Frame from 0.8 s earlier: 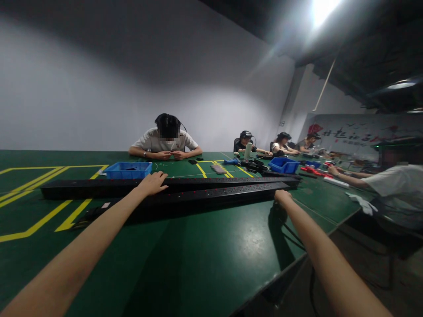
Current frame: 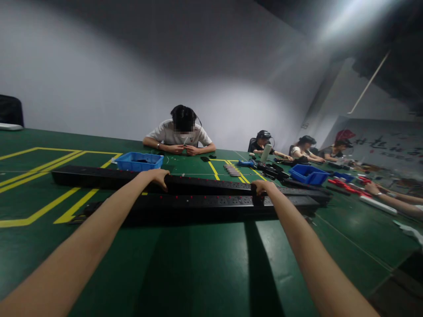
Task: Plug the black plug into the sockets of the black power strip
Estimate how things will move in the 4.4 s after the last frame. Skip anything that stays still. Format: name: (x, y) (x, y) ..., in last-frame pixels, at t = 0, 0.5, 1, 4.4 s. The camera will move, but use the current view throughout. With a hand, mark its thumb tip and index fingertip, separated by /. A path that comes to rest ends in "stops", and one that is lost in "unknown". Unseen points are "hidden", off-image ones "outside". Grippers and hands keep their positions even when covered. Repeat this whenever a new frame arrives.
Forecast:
left hand: (168, 181)/(169, 177) (167, 180)/(168, 177) (170, 180)/(171, 176) (176, 188)/(176, 175)

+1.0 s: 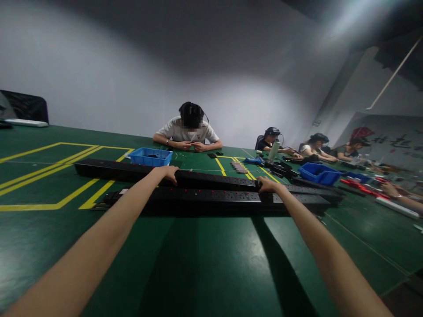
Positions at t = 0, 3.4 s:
left hand: (180, 175)/(180, 171) (186, 182)/(185, 170)
right hand: (256, 187)/(256, 183) (291, 224)/(297, 221)

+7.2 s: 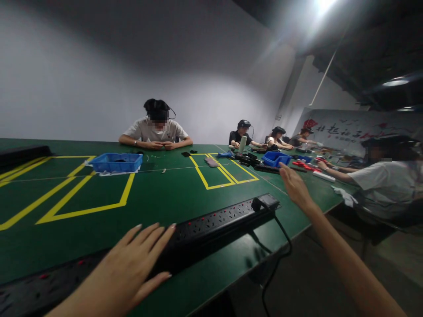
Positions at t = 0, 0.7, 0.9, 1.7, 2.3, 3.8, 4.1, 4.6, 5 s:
long black power strip: hidden (166, 255) (182, 253) (210, 232) (207, 231) (153, 280) stops
black plug with cord: (266, 203) (261, 210) (259, 207) (255, 212) (256, 213) (253, 211) stops
right hand: (282, 170)/(280, 162) (243, 194)/(242, 190) (245, 192)/(243, 188) (248, 214)/(250, 210) (251, 207)/(250, 210) (248, 209)/(250, 209) (248, 209)/(249, 210) (251, 207)/(250, 210) (252, 207)/(250, 210)

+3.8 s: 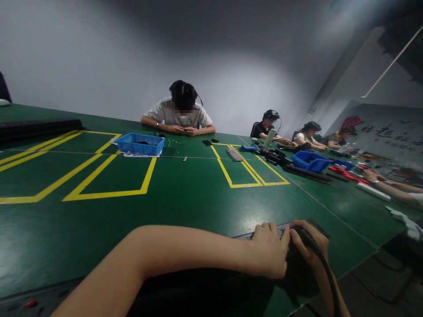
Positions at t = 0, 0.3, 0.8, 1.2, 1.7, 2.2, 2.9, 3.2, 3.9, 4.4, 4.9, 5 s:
black plug with cord: (299, 234) (299, 235) (298, 236) (298, 236) (298, 237) (297, 236) (297, 236) (298, 236) (300, 237) (299, 235) (309, 234) (346, 236)
right hand: (291, 230)/(291, 228) (292, 230)/(291, 230) (297, 229)/(292, 230) (298, 230)/(292, 230) (298, 230)/(292, 229) (298, 229)/(293, 230) (299, 229)/(292, 229) (298, 229)/(292, 230) (289, 231)/(291, 228) (288, 229)/(291, 227) (312, 226)/(305, 227) (351, 229)/(324, 229)

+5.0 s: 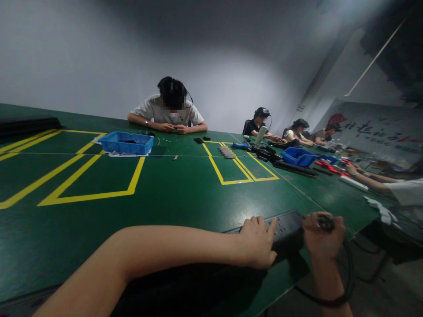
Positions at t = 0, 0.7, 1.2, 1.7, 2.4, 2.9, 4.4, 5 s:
long black power strip: (162, 292) (139, 274) (145, 278) (148, 260) (141, 246) (141, 250) stops
black plug with cord: (324, 224) (284, 236) (282, 236) (268, 225) (257, 219) stops
left hand: (280, 254)/(275, 218) (273, 249)/(263, 220) (272, 252)/(263, 218) (262, 243)/(256, 213) (252, 236)/(248, 207) stops
right hand: (328, 217)/(306, 219) (276, 215)/(281, 219) (277, 221)/(279, 226) (262, 217)/(264, 221) (250, 214)/(252, 213) stops

